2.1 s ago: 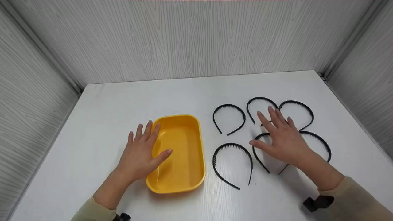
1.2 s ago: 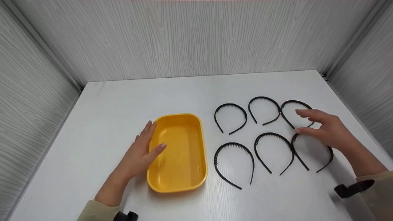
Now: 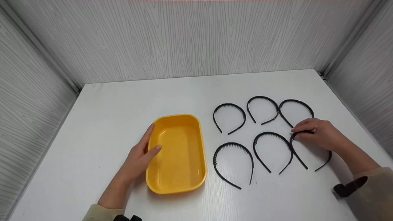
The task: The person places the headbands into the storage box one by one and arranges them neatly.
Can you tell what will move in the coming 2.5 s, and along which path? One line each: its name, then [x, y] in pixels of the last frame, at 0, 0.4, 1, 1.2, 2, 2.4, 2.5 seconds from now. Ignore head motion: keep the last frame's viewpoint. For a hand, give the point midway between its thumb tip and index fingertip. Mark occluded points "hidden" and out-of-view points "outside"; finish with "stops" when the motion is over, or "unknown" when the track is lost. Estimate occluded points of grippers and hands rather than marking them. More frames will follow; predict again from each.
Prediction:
black toothed headband: [311, 150] [310, 150] [315, 151] [317, 149] [304, 135] [276, 126] [268, 125]
right hand: [292, 131] [292, 132] [296, 133] [299, 131] [286, 116] [259, 108] [250, 107]

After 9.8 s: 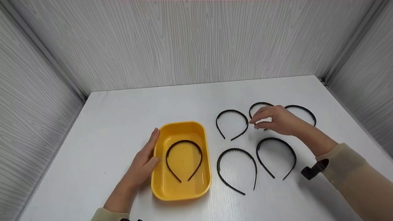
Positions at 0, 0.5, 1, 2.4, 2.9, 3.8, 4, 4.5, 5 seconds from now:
black toothed headband: [276, 158] [276, 158] [276, 158] [276, 158] [276, 158] [278, 154] [277, 150] [263, 142] [241, 137]
right hand: [250, 123] [254, 131] [255, 137] [257, 141] [257, 140] [259, 138] [257, 133] [244, 125] [223, 121]

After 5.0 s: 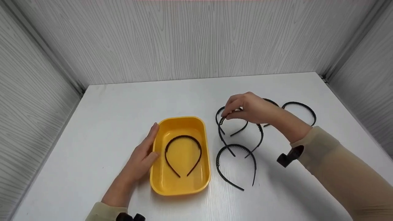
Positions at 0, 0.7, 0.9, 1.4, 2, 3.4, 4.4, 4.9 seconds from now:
black toothed headband: [241, 133] [216, 135] [209, 136] [197, 140] [188, 142] [184, 146] [183, 152] [184, 154]
right hand: [223, 116] [198, 116] [191, 117] [179, 120] [172, 122] [167, 127] [166, 134] [167, 136]

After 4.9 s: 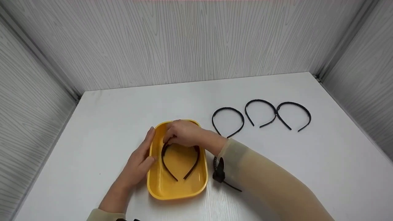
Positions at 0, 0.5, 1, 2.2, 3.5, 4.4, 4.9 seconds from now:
right hand: [163, 140] [163, 142] [162, 142] [162, 141] [212, 121] [215, 147] [213, 155]

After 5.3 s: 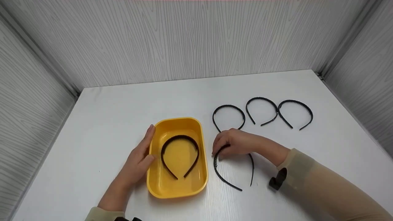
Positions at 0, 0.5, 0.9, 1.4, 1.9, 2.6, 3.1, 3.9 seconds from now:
black toothed headband: [233, 166] [234, 166] [234, 167] [235, 167] [235, 167] [239, 167] [242, 158] [224, 148]
right hand: [214, 155] [213, 155] [214, 155] [214, 156] [214, 156] [218, 153] [220, 143] [204, 130]

